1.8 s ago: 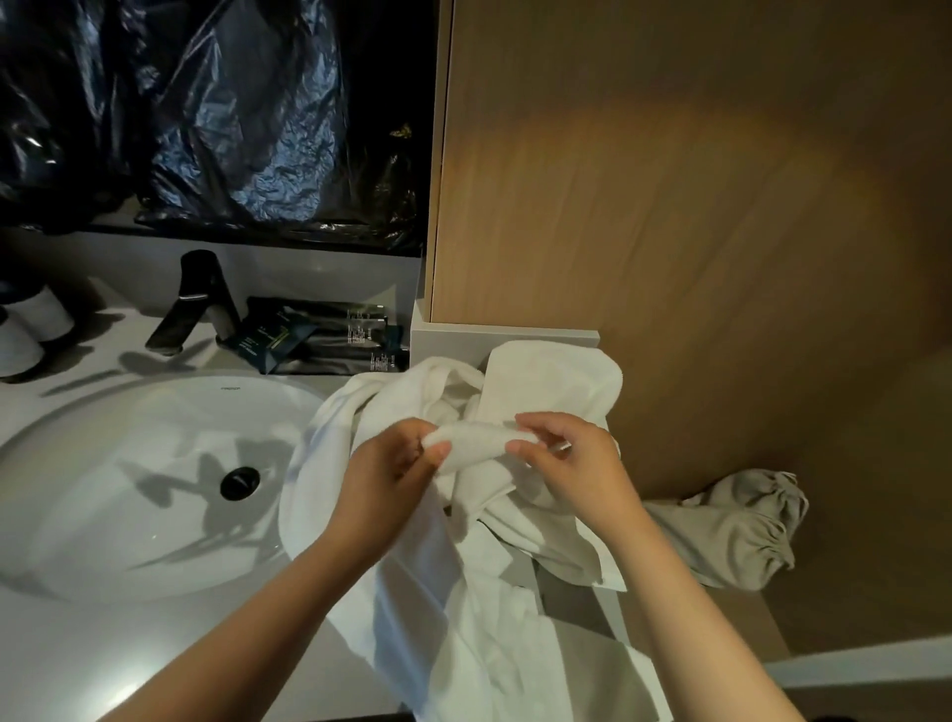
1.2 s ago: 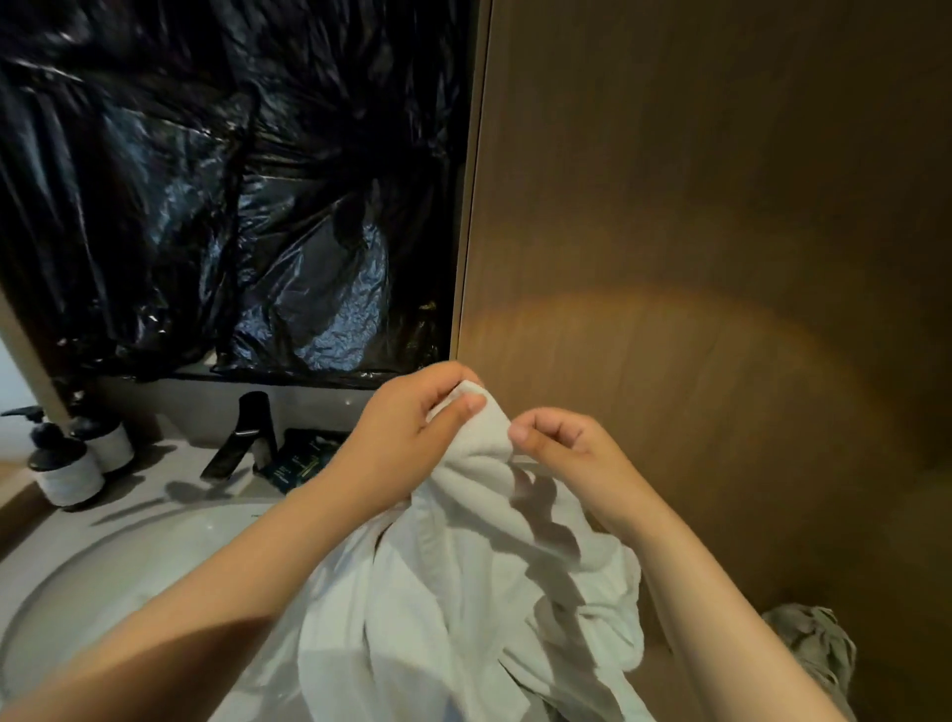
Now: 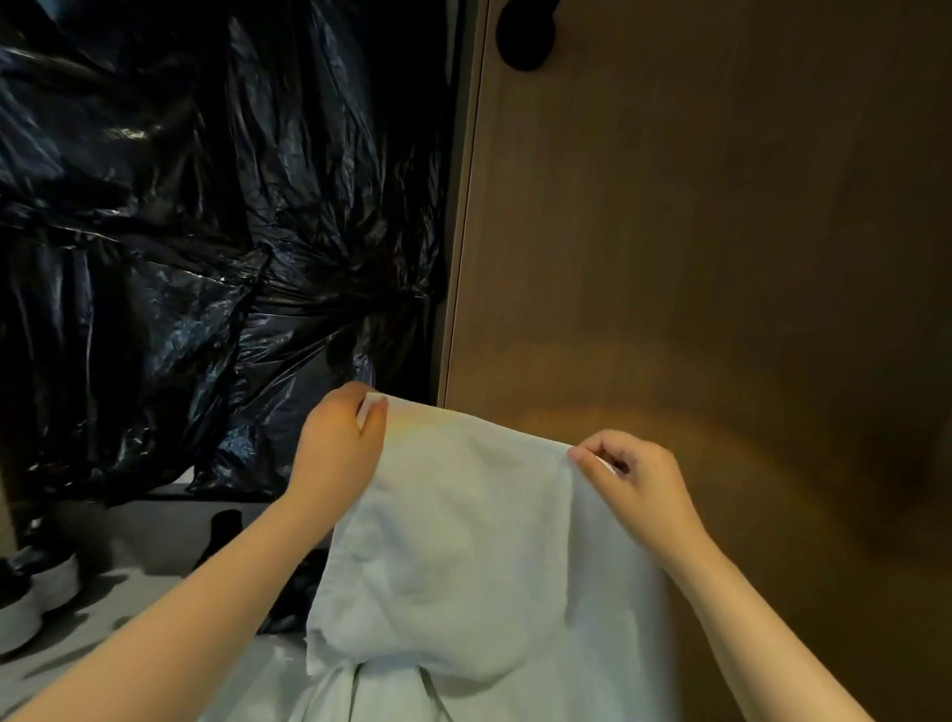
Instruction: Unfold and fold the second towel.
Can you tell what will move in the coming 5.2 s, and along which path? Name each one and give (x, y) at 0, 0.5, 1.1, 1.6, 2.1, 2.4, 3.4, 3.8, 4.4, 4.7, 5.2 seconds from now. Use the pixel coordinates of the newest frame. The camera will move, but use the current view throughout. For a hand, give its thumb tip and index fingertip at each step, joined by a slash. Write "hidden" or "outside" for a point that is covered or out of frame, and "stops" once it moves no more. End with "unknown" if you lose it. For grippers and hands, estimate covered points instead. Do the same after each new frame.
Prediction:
white hand towel: (491, 566) (484, 594) (484, 568) (483, 563) (510, 601) (473, 565) (495, 537) (543, 572) (530, 576) (495, 686) (461, 713)
left hand: (373, 397)/(377, 411) (508, 443)/(512, 446) (442, 380)/(438, 391) (394, 394)/(392, 381) (495, 418)/(497, 437) (457, 364)/(455, 385) (386, 347)/(376, 351) (540, 435)/(535, 436) (512, 389)/(503, 403) (479, 519)/(453, 499) (402, 636)/(390, 697)
right hand: (573, 450)/(573, 468) (524, 432)/(518, 449) (577, 443)/(582, 468) (571, 431)/(573, 449) (532, 436)/(531, 446) (578, 473)/(592, 505) (641, 413)/(668, 446) (573, 385)/(572, 399) (633, 395)/(628, 407) (600, 533)/(588, 554) (525, 657)/(511, 634)

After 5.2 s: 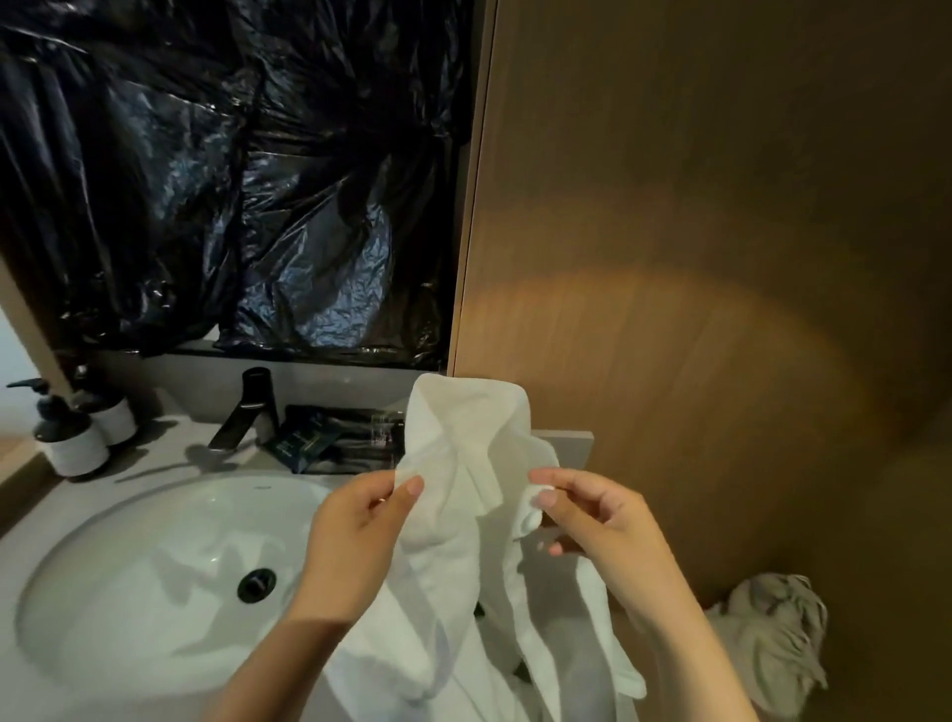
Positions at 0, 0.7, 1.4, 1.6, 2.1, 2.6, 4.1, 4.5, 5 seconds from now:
white hand towel: (476, 536) (469, 547) (492, 551) (488, 554) (478, 565) (471, 555) (410, 407) (420, 401) (487, 348)
left hand: (421, 470)/(410, 520) (421, 489)/(430, 476) (479, 467)/(496, 458) (481, 475)/(503, 464) (483, 496)/(502, 481) (424, 446)/(462, 444) (343, 135)/(371, 133) (340, 135)/(361, 127) (323, 98)/(344, 97)
right hand: (540, 495)/(527, 476) (541, 542)/(522, 518) (524, 493)/(525, 501) (509, 487)/(509, 496) (502, 487)/(501, 490) (496, 462)/(496, 468) (506, 384)/(519, 419) (579, 435)/(591, 467) (734, 228)/(727, 235)

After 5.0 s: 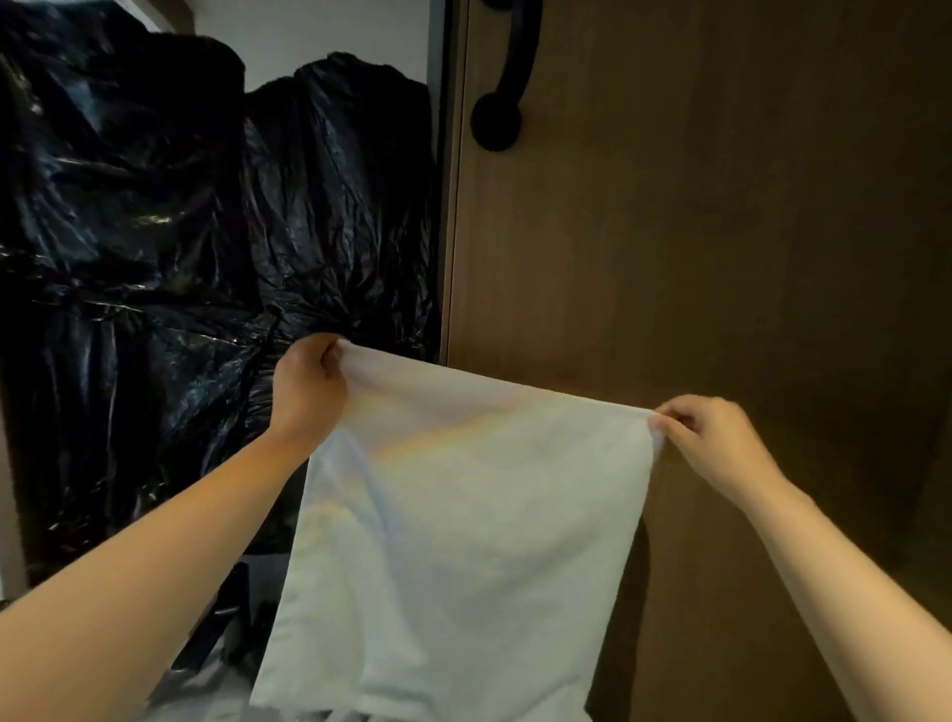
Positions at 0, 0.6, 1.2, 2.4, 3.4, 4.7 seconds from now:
white hand towel: (461, 536) (481, 475) (463, 684) (498, 714) (552, 614) (551, 530)
left hand: (327, 349)/(342, 344) (326, 322)/(338, 310) (472, 518)/(487, 515) (483, 657)/(478, 679) (424, 608)/(392, 650) (402, 371)/(396, 375)
right hand: (648, 417)/(644, 423) (660, 364)/(657, 364) (539, 542)/(531, 527) (530, 565)/(520, 574) (618, 401)/(611, 414) (753, 359)/(735, 385)

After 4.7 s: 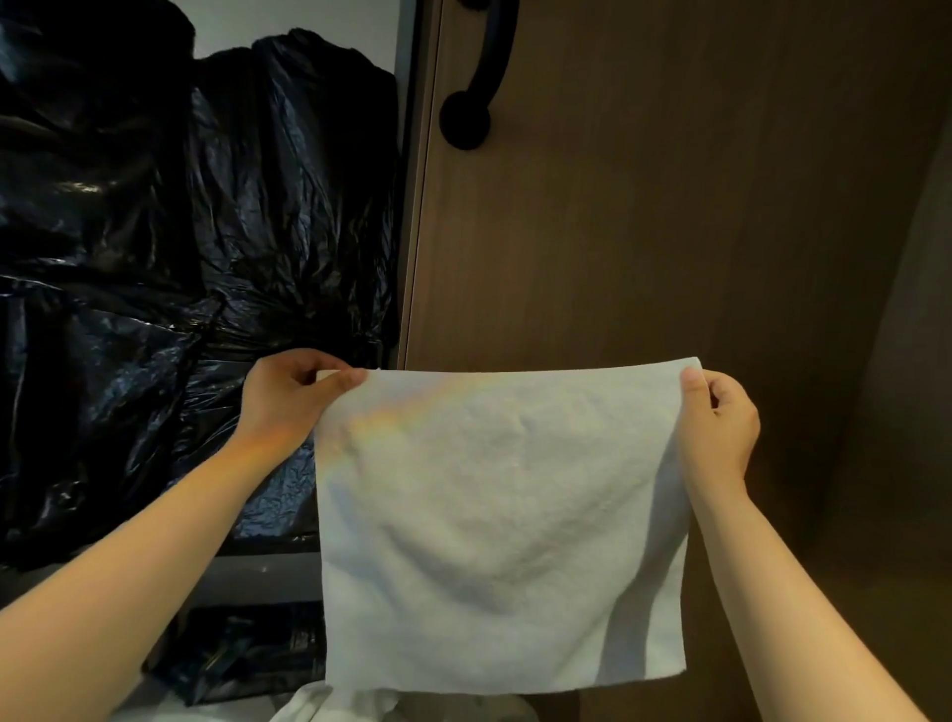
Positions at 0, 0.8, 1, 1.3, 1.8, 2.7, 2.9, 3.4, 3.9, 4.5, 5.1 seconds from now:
white hand towel: (506, 529) (448, 660) outside outside outside outside outside outside (500, 645) (501, 529) (490, 486)
left hand: (360, 367)/(353, 371) (456, 511)/(435, 508) (453, 612)/(431, 612) (409, 713)/(403, 684) outside outside outside (415, 721)/outside (373, 662)/(368, 670) (343, 417)/(344, 419) (344, 346)/(340, 348)
right hand: (697, 367)/(679, 390) (583, 477)/(594, 455) (535, 561)/(530, 548) (455, 703)/(442, 689) (410, 703)/(392, 684) (428, 692)/(409, 712) (438, 689)/(420, 716) (510, 551)/(493, 563) (591, 444)/(576, 447) (663, 375)/(644, 383) (682, 368)/(663, 375)

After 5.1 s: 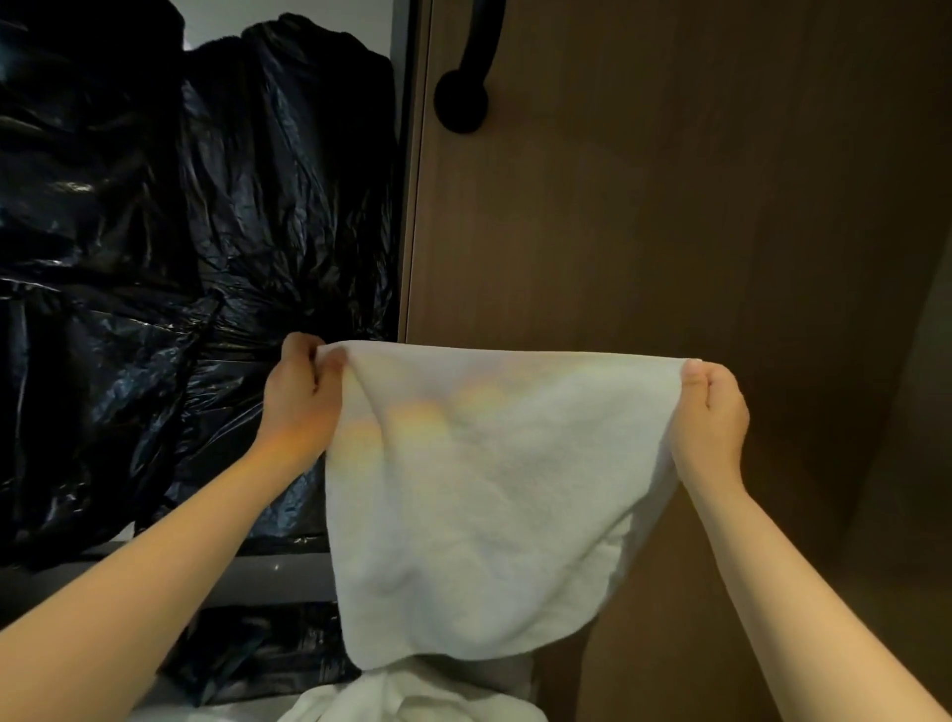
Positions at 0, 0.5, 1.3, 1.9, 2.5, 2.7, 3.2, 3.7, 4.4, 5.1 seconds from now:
white hand towel: (491, 491) (478, 657) outside outside outside outside outside outside outside (434, 574)
left hand: (334, 344)/(331, 346) (351, 475)/(343, 474) (394, 628)/(383, 642) (423, 671)/(428, 666) (405, 683)/(413, 676) (396, 685)/(403, 678) (406, 680)/(415, 678) (420, 701)/(425, 675) (375, 587)/(387, 579) (357, 402)/(368, 394)
right hand: (700, 362)/(678, 370) (644, 505)/(650, 512) (571, 641)/(560, 647) (458, 671)/(453, 634) (447, 675)/(444, 665) (443, 696)/(435, 674) (446, 687)/(439, 671) (438, 688)/(433, 666) (528, 641)/(542, 636) (540, 418)/(535, 413)

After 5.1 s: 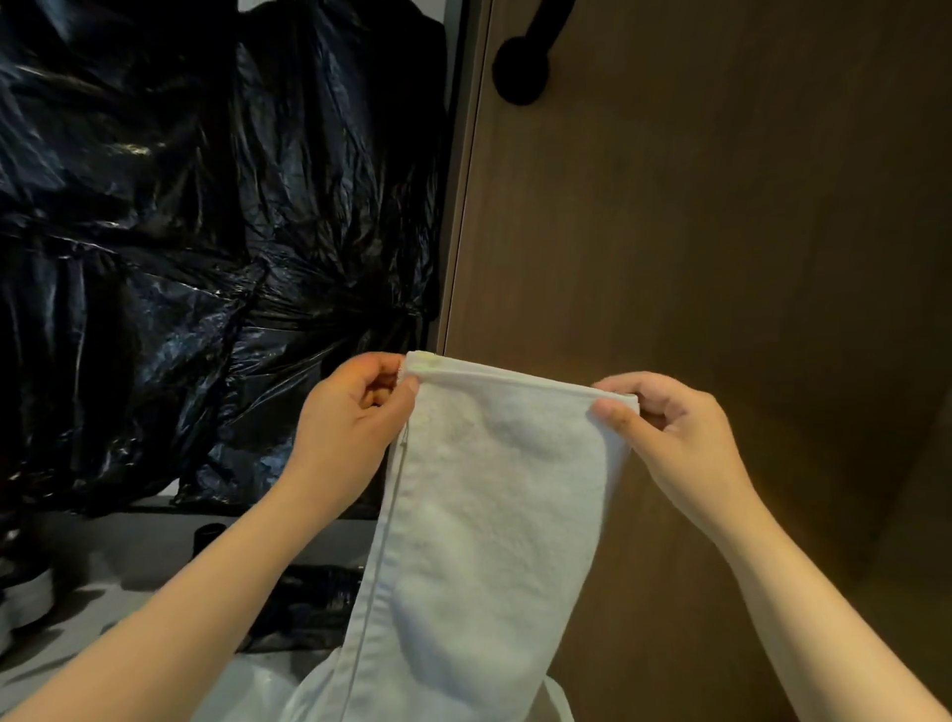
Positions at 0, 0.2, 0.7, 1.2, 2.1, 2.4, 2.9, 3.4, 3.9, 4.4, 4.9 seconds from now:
white hand towel: (483, 543) (487, 538) (471, 550) (499, 565) (523, 628) (529, 635) outside outside outside outside outside
left hand: (413, 374)/(423, 366) (438, 373)/(451, 364) (503, 376)/(513, 367) (479, 464)/(478, 446) (467, 607)/(467, 567) (465, 616)/(442, 612) (423, 714)/outside outside outside outside outside
right hand: (593, 399)/(587, 394) (608, 408)/(615, 415) (538, 397)/(523, 389) (534, 379)/(531, 397) (587, 414)/(578, 438) (595, 430)/(588, 454) (590, 657)/(583, 689) outside outside outside outside

